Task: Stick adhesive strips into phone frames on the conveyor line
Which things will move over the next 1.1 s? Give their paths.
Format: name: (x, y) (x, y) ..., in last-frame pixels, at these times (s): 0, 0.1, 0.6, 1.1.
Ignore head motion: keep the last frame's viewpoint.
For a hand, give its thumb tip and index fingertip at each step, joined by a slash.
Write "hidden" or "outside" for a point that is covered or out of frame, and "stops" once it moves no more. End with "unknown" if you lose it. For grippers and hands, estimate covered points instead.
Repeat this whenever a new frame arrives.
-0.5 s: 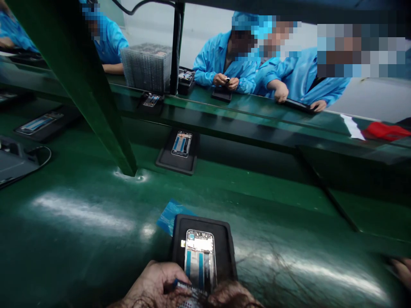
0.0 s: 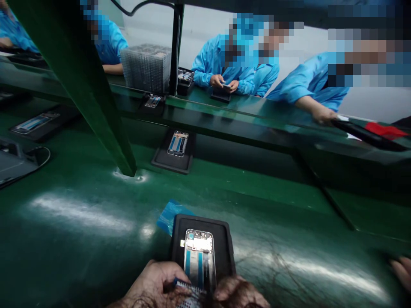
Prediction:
left hand: (193, 297)/(186, 294) (192, 294)/(184, 293) (189, 287)/(179, 285) (188, 284)/(182, 284)

